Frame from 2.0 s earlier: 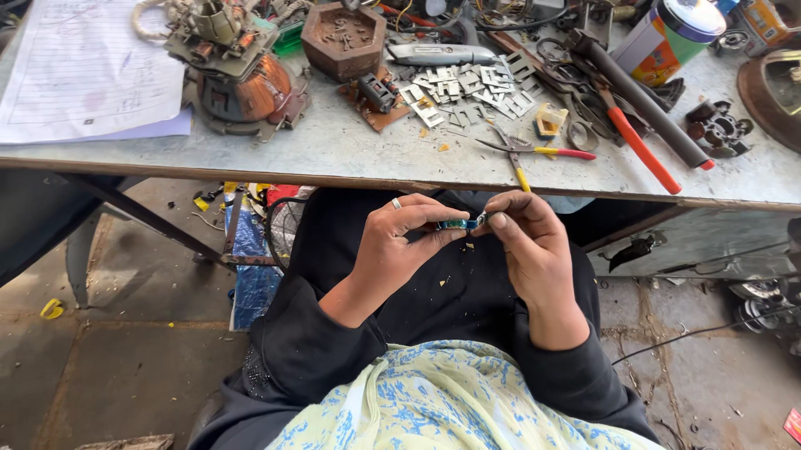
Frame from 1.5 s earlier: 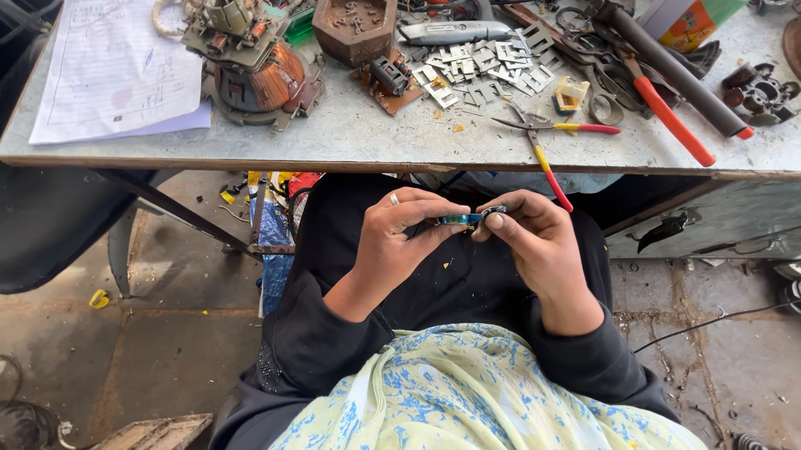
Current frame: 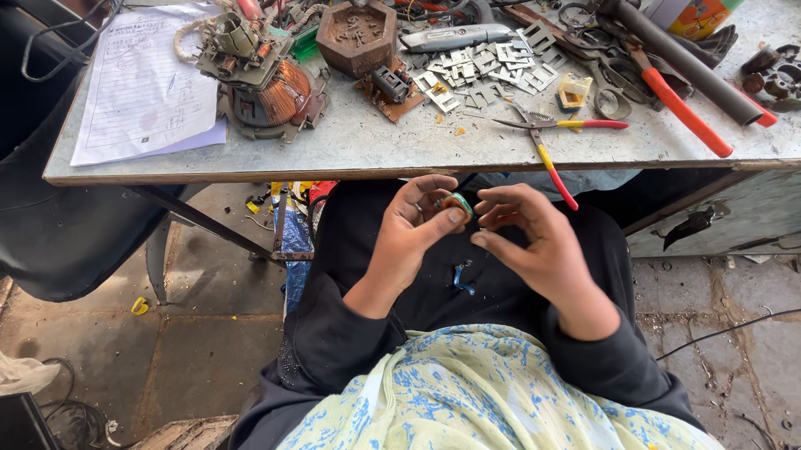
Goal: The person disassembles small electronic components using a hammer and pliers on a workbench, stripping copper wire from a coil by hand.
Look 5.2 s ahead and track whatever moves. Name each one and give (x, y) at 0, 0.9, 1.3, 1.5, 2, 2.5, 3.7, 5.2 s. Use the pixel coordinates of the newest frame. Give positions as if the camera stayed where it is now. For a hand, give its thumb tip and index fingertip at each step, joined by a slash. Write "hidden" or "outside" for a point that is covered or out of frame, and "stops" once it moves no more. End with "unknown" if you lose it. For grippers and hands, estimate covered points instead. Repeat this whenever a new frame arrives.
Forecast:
small green-taped copper coil: (458, 207) (459, 204) (484, 220) (482, 204) (465, 193) (467, 207) (477, 219) (457, 231)
left hand: (455, 212)/(453, 183) (461, 217)/(461, 182) (473, 232)/(482, 214) (472, 215)/(477, 199) (448, 191)/(459, 174) (459, 215)/(462, 199) (475, 230)/(478, 215) (458, 247)/(460, 226)
right hand: (479, 239)/(484, 199) (466, 224)/(472, 201) (495, 244)/(488, 227) (514, 251)/(515, 209) (526, 249)/(534, 225) (546, 213)/(586, 154) (535, 258)/(545, 213) (477, 257)/(490, 230)

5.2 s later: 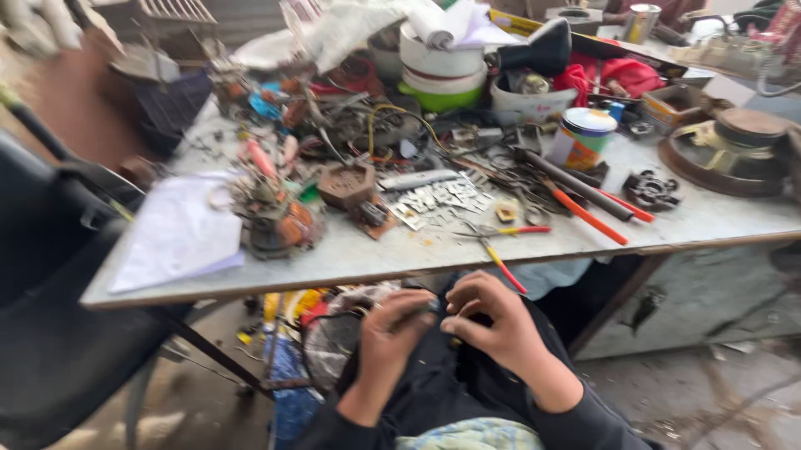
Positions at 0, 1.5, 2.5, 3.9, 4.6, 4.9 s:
small green-taped copper coil: (428, 306) (503, 307) (457, 293) (370, 282) (312, 280) (397, 308)
crumpled blue tape piece: hidden hidden (483, 289) (471, 280) (498, 317) (506, 279)
left hand: (431, 320)/(430, 301) (505, 311)/(510, 295) (457, 300)/(452, 289) (363, 286)/(365, 272) (312, 282)/(314, 274) (400, 308)/(398, 304)
right hand: (446, 322)/(451, 298) (521, 307)/(528, 297) (591, 363)/(587, 361) (483, 274)/(479, 264) (503, 317)/(501, 307) (513, 274)/(507, 268)

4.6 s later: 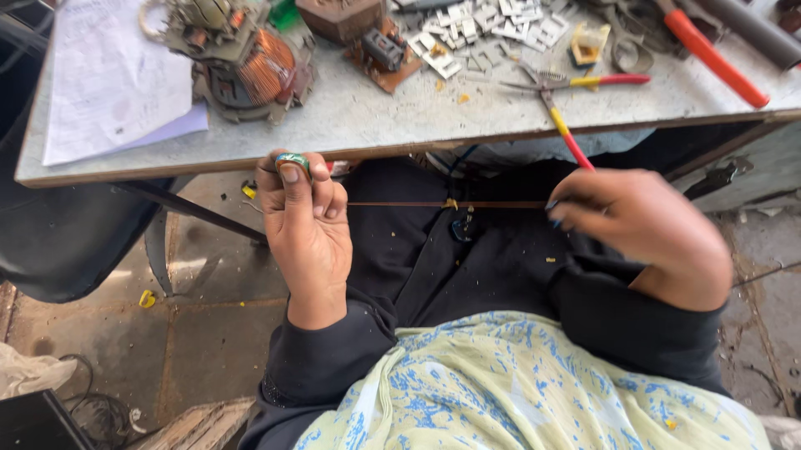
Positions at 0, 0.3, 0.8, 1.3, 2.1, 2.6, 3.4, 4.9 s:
small green-taped copper coil: (292, 165) (419, 205) (339, 178) (437, 176) (469, 186) (488, 191) (540, 200) (476, 200)
crumpled blue tape piece: (553, 215) (582, 169) (746, 104) (707, 96) (652, 86) stops
left hand: (292, 168)/(294, 155) (422, 206)/(420, 198) (336, 173)/(347, 158) (432, 177)/(441, 169) (486, 193)/(477, 169) (497, 197)/(499, 172) (539, 207)/(554, 194) (480, 205)/(479, 188)
right hand: (561, 217)/(559, 200) (597, 162)/(589, 152) (739, 97)/(747, 95) (674, 136)/(783, 8) (500, 198)/(501, 176) (499, 208)/(509, 183) (557, 205)/(557, 195) (506, 203)/(508, 177)

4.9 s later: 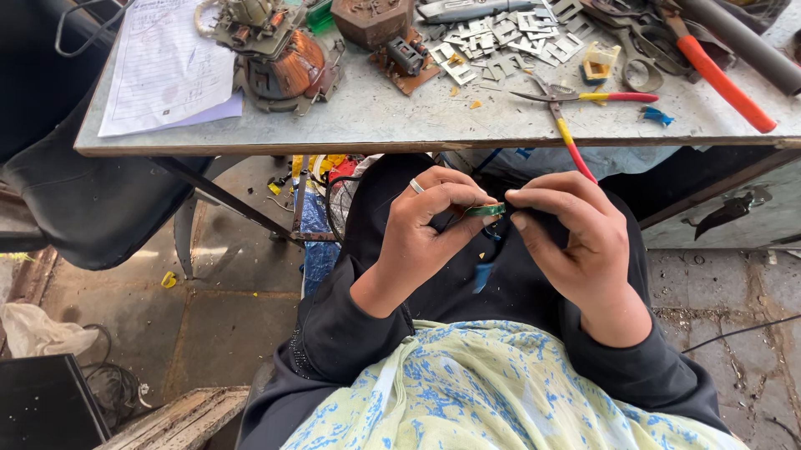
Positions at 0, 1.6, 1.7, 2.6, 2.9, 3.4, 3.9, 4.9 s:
small green-taped copper coil: (486, 211) hidden hidden (674, 251) (564, 238) (503, 222) (500, 214) (513, 220)
left hand: (489, 216)/(489, 200) (542, 212)/(579, 207) (573, 235)/(608, 230) (607, 305)/(638, 270) (561, 263)/(570, 211) (505, 230)/(504, 215) (505, 223)/(504, 202) (520, 228)/(525, 203)

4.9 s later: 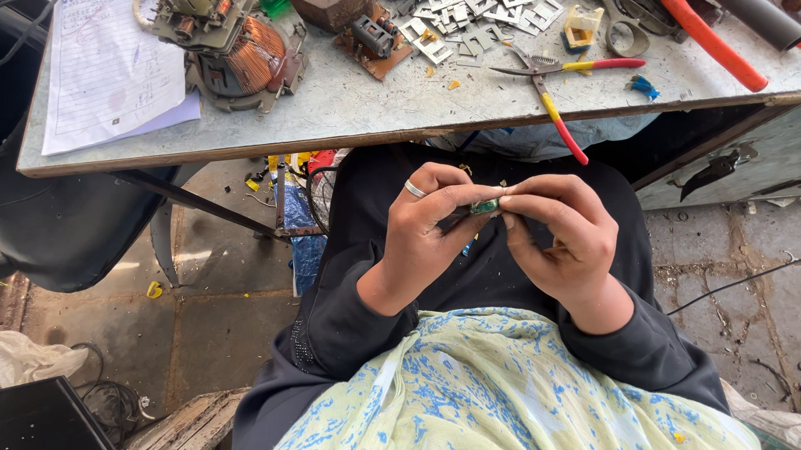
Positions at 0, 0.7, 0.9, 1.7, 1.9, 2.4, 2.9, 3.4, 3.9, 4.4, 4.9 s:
small green-taped copper coil: (486, 206) (493, 222) (491, 218) (492, 225) (494, 224) (447, 185) (486, 214) (484, 224) stops
left hand: (494, 213)/(496, 188) (497, 226)/(503, 202) (500, 228)/(502, 198) (494, 232)/(492, 212) (497, 232)/(495, 214) (458, 192)/(444, 180) (490, 219)/(485, 208) (487, 228)/(487, 215) (471, 221)/(483, 211) (471, 207)/(485, 198) (477, 204)/(473, 208)
right hand: (506, 210)/(508, 198) (513, 210)/(519, 207) (514, 216)/(516, 204) (509, 222)/(516, 213) (509, 220)/(518, 213) (512, 222)/(516, 213) (495, 232)/(510, 209) (498, 241)/(506, 227) (508, 235)/(510, 217) (501, 230)/(507, 218) (482, 227)/(507, 222)

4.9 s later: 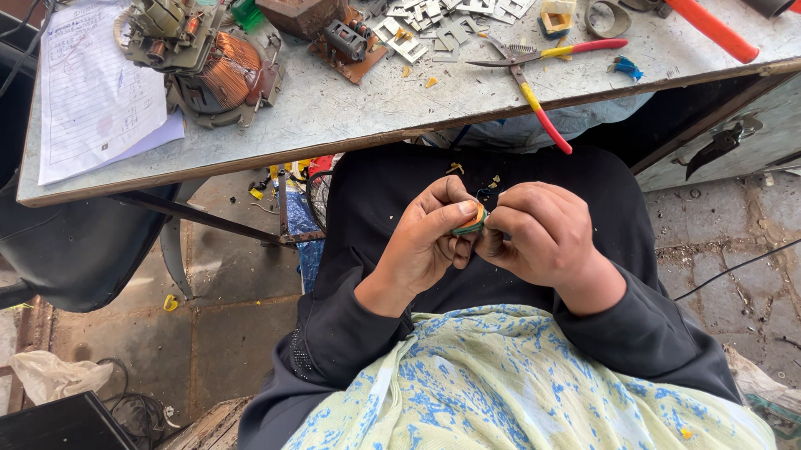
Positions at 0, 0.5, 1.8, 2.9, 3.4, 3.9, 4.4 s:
small green-taped copper coil: (469, 220) (476, 237) (481, 202) (445, 163) (434, 164) (424, 180) (437, 204)
red and yellow handled pliers: (517, 65) (517, 65) (517, 65) (517, 65) (517, 65) (530, 160) (485, 200)
left hand: (465, 200)/(462, 204) (469, 216)/(467, 217) (471, 213)/(475, 189) (429, 168)/(435, 155) (422, 167)/(427, 153) (421, 193)/(409, 171) (435, 214)/(426, 196)
right hand: (471, 223)/(494, 216) (520, 191)/(529, 191) (498, 207)/(494, 189) (573, 106)/(594, 61) (531, 135)/(549, 38) (518, 168)/(509, 111) (486, 199)/(471, 146)

